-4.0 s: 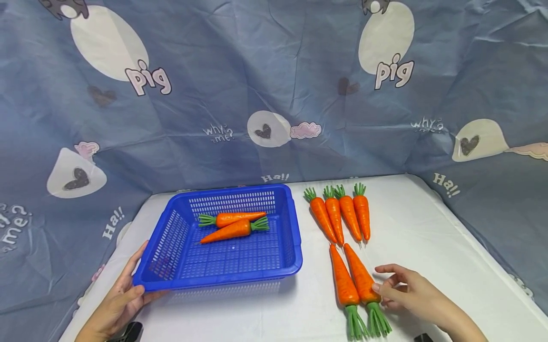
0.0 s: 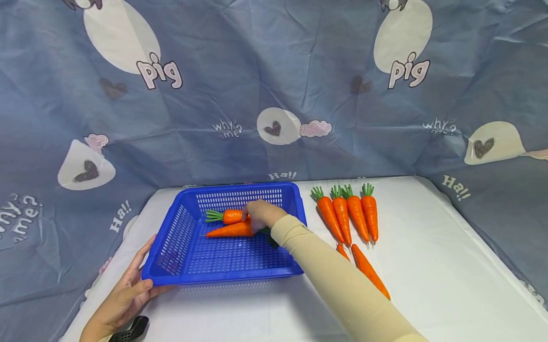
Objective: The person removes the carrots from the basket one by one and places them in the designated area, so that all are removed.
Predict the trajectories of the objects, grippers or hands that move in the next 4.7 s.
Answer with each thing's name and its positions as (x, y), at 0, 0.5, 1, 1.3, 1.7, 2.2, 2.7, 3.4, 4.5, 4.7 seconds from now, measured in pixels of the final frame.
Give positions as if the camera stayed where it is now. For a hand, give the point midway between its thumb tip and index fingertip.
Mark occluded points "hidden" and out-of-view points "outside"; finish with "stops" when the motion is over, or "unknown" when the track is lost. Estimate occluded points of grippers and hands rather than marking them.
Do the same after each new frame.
orange toy carrot with green top: (239, 230) (240, 231) (240, 234) (238, 239) (238, 242) (238, 245) (238, 247) (235, 236) (238, 212) (242, 208)
right hand: (243, 228) (243, 229) (243, 233) (243, 237) (242, 241) (241, 250) (240, 250) (238, 241) (245, 221) (248, 216)

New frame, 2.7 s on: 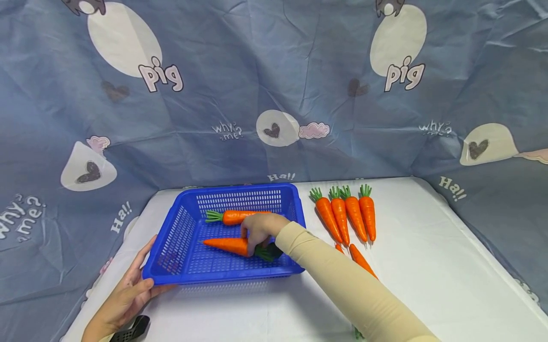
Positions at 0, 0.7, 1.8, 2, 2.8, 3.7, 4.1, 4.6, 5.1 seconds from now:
orange toy carrot with green top: (238, 247) (234, 236) (238, 212) (242, 208) (263, 197) (284, 193) (295, 193) (313, 195) (337, 202)
right hand: (240, 250) (237, 241) (245, 221) (247, 217) (268, 207) (287, 202) (300, 202) (317, 206) (341, 214)

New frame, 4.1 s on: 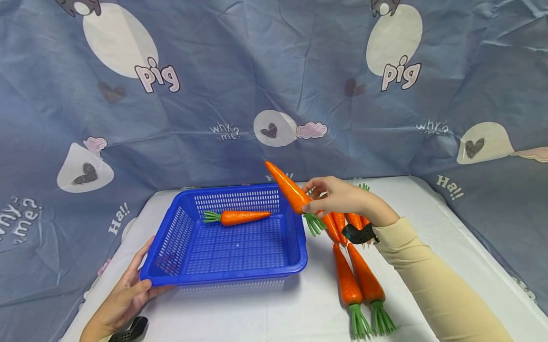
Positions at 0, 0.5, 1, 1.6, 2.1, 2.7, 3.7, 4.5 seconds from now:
orange toy carrot with green top: (293, 193) (310, 195) (334, 202) (364, 218) (378, 243) (386, 266) (383, 275) (382, 275)
right hand: (297, 202) (314, 206) (338, 213) (365, 231) (380, 253) (386, 273) (385, 283) (388, 281)

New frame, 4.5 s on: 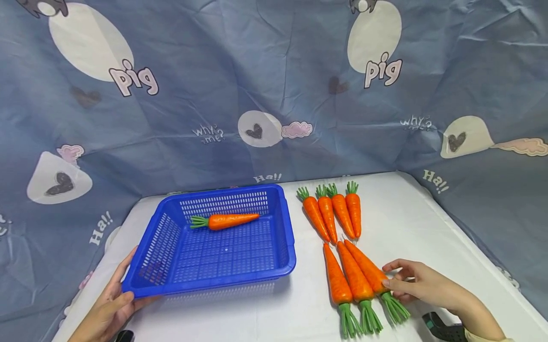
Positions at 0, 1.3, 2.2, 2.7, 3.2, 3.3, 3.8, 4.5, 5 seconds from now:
right hand: (378, 278) (313, 222) (263, 207) (251, 208) (237, 212) (235, 213) (226, 217) (222, 222) (222, 227)

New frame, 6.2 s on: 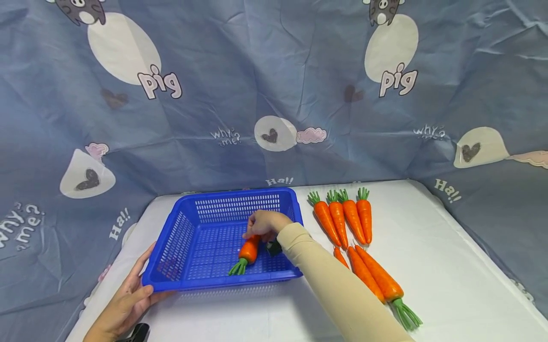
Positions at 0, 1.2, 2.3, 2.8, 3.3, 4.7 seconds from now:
orange toy carrot with green top: (251, 247) (250, 247) (244, 238) (246, 229) (249, 223) (260, 207)
right hand: (242, 237) (244, 235) (236, 231) (235, 222) (240, 213) (251, 196)

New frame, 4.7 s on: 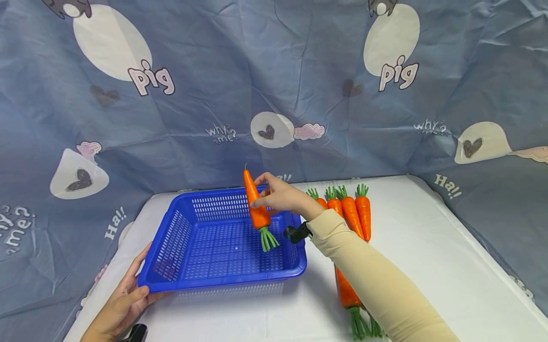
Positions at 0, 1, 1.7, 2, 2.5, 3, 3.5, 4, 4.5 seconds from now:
orange toy carrot with green top: (257, 206) (287, 201) (314, 207) (325, 211) (355, 218) (382, 227) (402, 246) (402, 265) (395, 268)
right hand: (248, 195) (275, 188) (303, 195) (315, 199) (342, 206) (368, 214) (389, 232) (389, 251) (383, 255)

